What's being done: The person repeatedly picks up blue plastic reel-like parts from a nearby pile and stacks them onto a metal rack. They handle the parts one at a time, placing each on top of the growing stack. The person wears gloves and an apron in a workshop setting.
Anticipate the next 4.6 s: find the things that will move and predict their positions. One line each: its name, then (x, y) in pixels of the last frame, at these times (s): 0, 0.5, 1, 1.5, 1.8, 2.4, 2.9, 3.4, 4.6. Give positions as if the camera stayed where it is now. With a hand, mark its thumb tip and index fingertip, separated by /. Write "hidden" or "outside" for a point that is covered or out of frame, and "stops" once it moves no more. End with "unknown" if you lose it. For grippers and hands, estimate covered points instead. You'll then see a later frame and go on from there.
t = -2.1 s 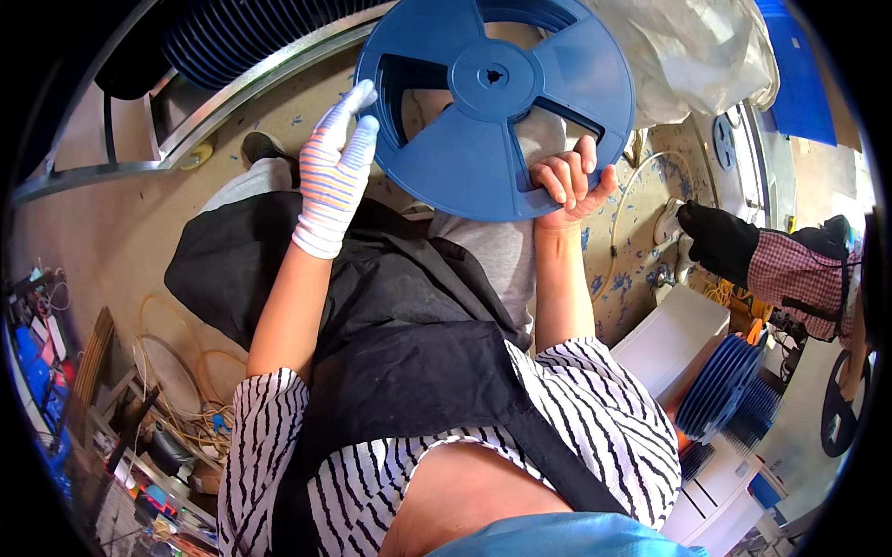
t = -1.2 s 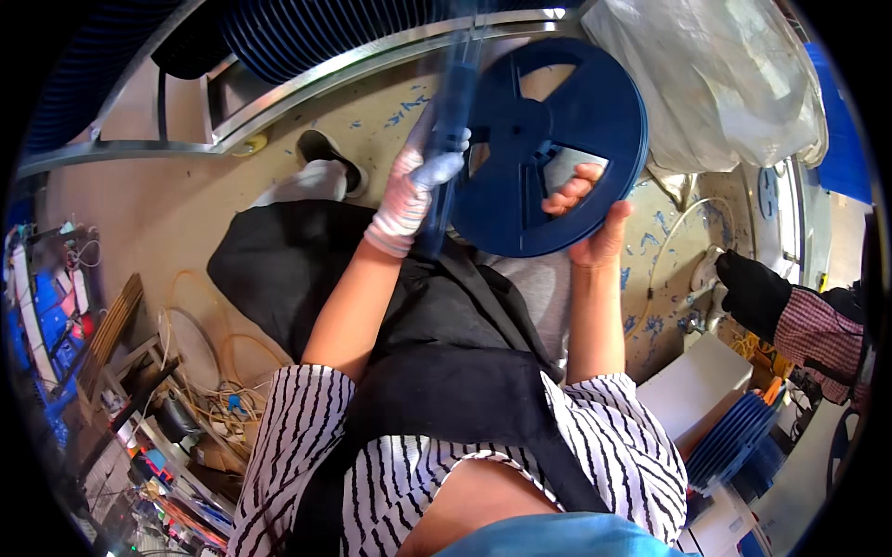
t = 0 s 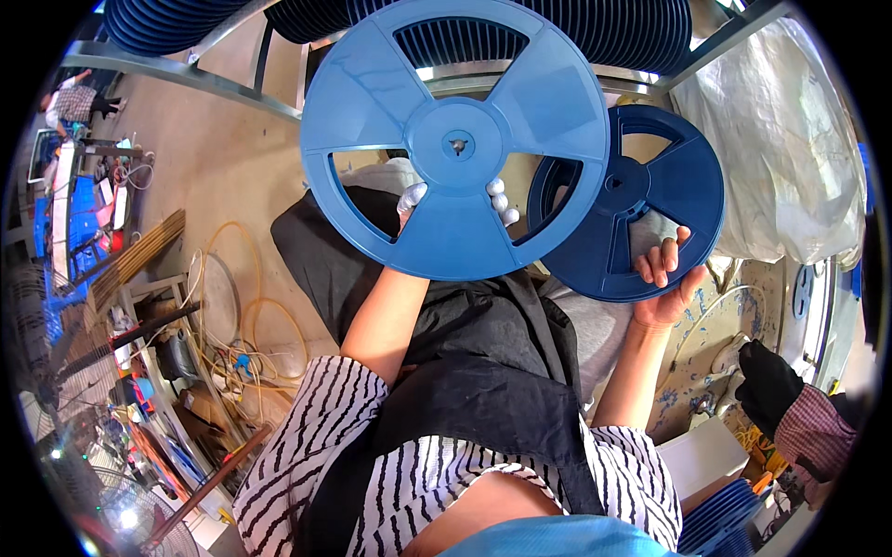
blue plastic reel: (457, 143) (510, 225) (497, 267) (509, 270) (509, 272) (512, 280) (376, 185) (411, 152) (471, 141)
small stack of blue plastic reels: (620, 185) (617, 166) (617, 192) (622, 190) (620, 196) (614, 205) (630, 210) (650, 188) (633, 190)
left hand: (418, 195)/(494, 170) (468, 241)/(536, 254) (321, 174)/(343, 160) (554, 155)/(534, 101) (421, 79)/(423, 70) (483, 276)/(532, 274) (350, 209)/(407, 182) (406, 166)/(447, 168) (504, 190)/(524, 179)
right hand: (710, 271)/(683, 224) (670, 228)/(641, 198) (675, 243)/(642, 232) (658, 230)/(625, 224) (667, 238)/(633, 235) (697, 255)/(667, 227) (722, 300)/(699, 267) (722, 303)/(707, 264) (700, 286)/(682, 245)

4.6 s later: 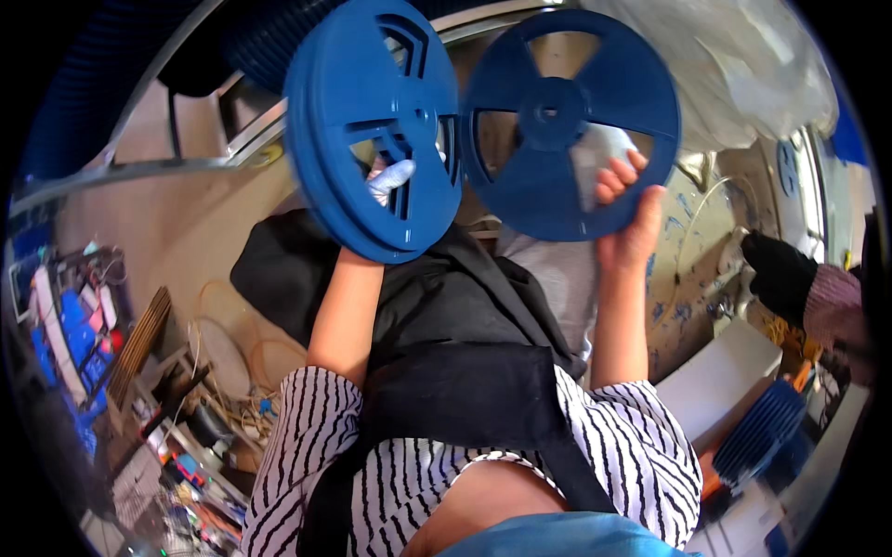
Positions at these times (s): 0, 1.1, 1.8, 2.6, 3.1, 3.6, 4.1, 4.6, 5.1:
blue plastic reel: (365, 128) (265, 180) (319, 159) (244, 185) (225, 120) (238, 95) (243, 93) (279, 55) hidden
small stack of blue plastic reels: (553, 113) (582, 105) (359, 123) (259, 159) (237, 103) (251, 78) (256, 79) (291, 43) hidden
left hand: (410, 164)/(435, 143) (263, 234)/(305, 163) (383, 183)/(397, 155) (275, 187)/(275, 159) (234, 115)/(240, 102) (246, 83)/(257, 82) (248, 81)/(259, 78) (276, 70)/(282, 59) (241, 88)/(236, 73)
right hand: (662, 192)/(630, 153) (686, 194)/(667, 158) (379, 289)/(385, 190) (488, 151)/(481, 92) (609, 118)/(609, 101) (611, 110)/(611, 95) (607, 109)/(607, 94) (627, 119)/(629, 107) (620, 150)/(622, 124)

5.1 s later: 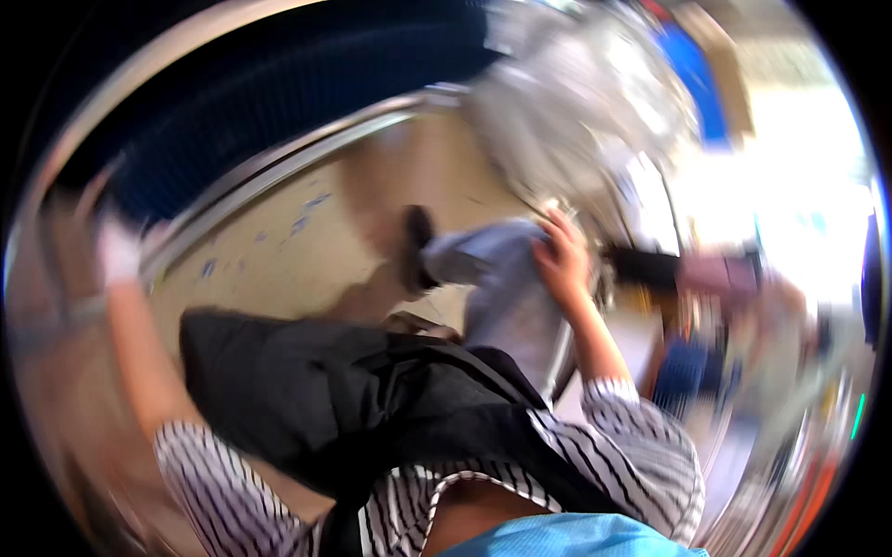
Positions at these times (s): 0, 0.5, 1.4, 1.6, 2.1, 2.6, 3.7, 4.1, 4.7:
thick stack of blue plastic reels: (680, 373) (680, 373) (704, 378) (702, 378) (704, 380) (716, 387) (593, 356) (525, 364) (586, 379)
left hand: (119, 203)/(110, 179) (181, 251)/(182, 242) unknown
right hand: (536, 243)/(536, 221) (654, 360)/(674, 363) (663, 403)/(692, 383) (663, 400)/(690, 383) (666, 398)/(690, 376) (680, 392)/(694, 381) (605, 401)/(600, 407) (580, 430)/(606, 401) (588, 360)/(619, 333)

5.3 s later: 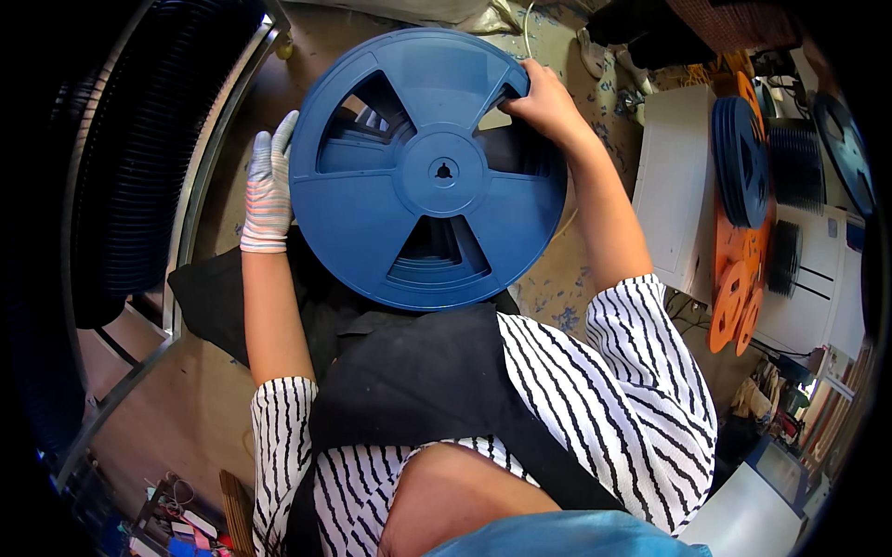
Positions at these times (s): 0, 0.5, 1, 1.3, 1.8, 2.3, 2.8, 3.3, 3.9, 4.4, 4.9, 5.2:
thick stack of blue plastic reels: (443, 171) (441, 184) (328, 136) (283, 142) (259, 179) (239, 172) (239, 179) (237, 179) (248, 185) (252, 159) (247, 196) (251, 194)
blue plastic reel: hidden hidden hidden (268, 160) (190, 288) (176, 359) (179, 411) (198, 438) (230, 253) (251, 209) (188, 348) (184, 346)
left hand: (261, 130)/(299, 115) (272, 135)/(308, 116) (217, 200)/(224, 188) (326, 167)/(268, 169) (207, 309)/(209, 264) (212, 395)/(183, 327) (208, 441)/(185, 379) (220, 462)/(200, 401) (242, 263)/(226, 258) (273, 222)/(243, 218) (216, 379)/(203, 319) (207, 375)/(198, 319)
right hand: (506, 103)/(515, 68) (523, 104)/(502, 91) (433, 48)/(429, 38) (328, 116)/(332, 70) (312, 64)/(297, 87) (303, 63)/(291, 92) (326, 58)/(306, 99) (321, 62)/(303, 98) (306, 105)/(287, 98) (273, 161)/(261, 111) (296, 121)/(278, 105) (300, 116)/(281, 107)

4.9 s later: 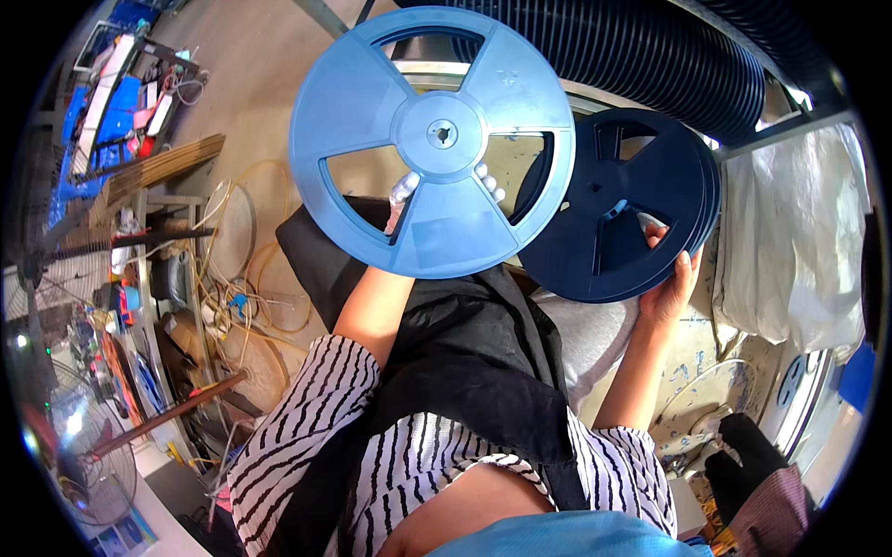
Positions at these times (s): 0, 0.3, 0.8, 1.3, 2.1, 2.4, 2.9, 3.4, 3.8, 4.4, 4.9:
thick stack of blue plastic reels: (602, 191) (602, 193) (601, 195) (593, 200) (548, 202) (557, 204) (564, 212) (563, 211) (563, 213) (563, 213) (563, 205)
blue plastic reel: (442, 135) (431, 123) (382, 82) (383, 74) (393, 39) (423, 31) (420, 26) (432, 25) (449, 31) (470, 25) (466, 25)
left hand: (413, 180)/(477, 153) (405, 159)/(463, 138) (367, 92)/(400, 87) (360, 98)/(400, 89) (386, 58)/(410, 46) (425, 38)/(438, 31) (427, 27)/(439, 30) (435, 25)/(445, 32) (448, 21)/(459, 27) (466, 1)/(474, 11) (446, 17)/(457, 38)
right hand: (683, 251)/(685, 219) (686, 252)/(685, 224) (693, 251)/(690, 224) (686, 235)/(680, 212) (608, 259)/(617, 244) (615, 257)/(627, 245) (620, 279)/(633, 266) (617, 275)/(635, 262) (618, 276)/(635, 263) (619, 266)/(640, 254) (617, 269)/(636, 255)

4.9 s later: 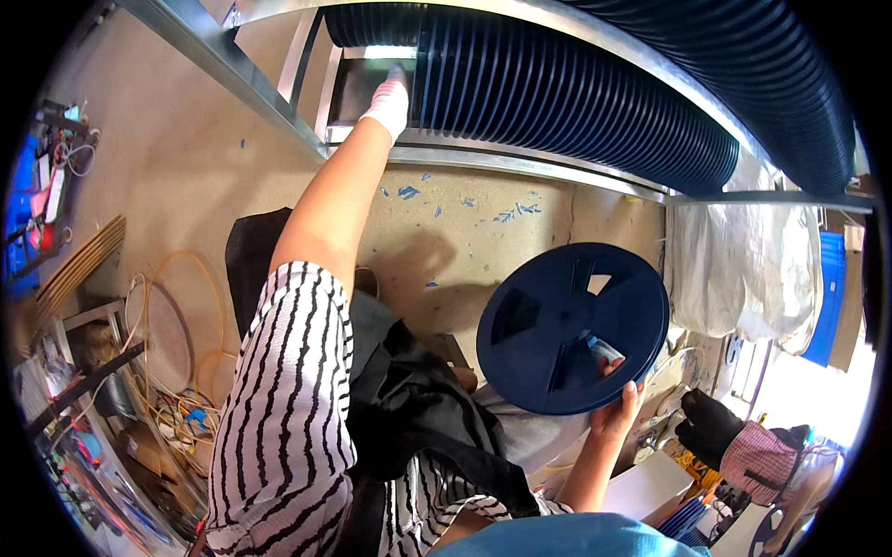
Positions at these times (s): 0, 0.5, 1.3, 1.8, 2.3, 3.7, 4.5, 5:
thick stack of blue plastic reels: (567, 316) (587, 294) (574, 343) (575, 341) (570, 325) (567, 327) (569, 335) (567, 327)
blue plastic reel: hidden (589, 291) (575, 342) (575, 340) (571, 324) (395, 247) (384, 248) (414, 265)
left hand: (401, 65)/(407, 87) (396, 223)/(407, 192) (537, 365)/(550, 319) (536, 357)/(549, 305) (549, 376)/(564, 309) (338, 315)/(424, 262) (341, 291)/(408, 264) (418, 306)/(421, 260)
right hand: (628, 382)/(635, 356) (627, 403)/(625, 374) (608, 422)/(603, 405) (611, 431)/(603, 409) (606, 423)/(598, 402) (612, 422)/(606, 401) (610, 425)/(605, 410) (612, 424)/(609, 401)

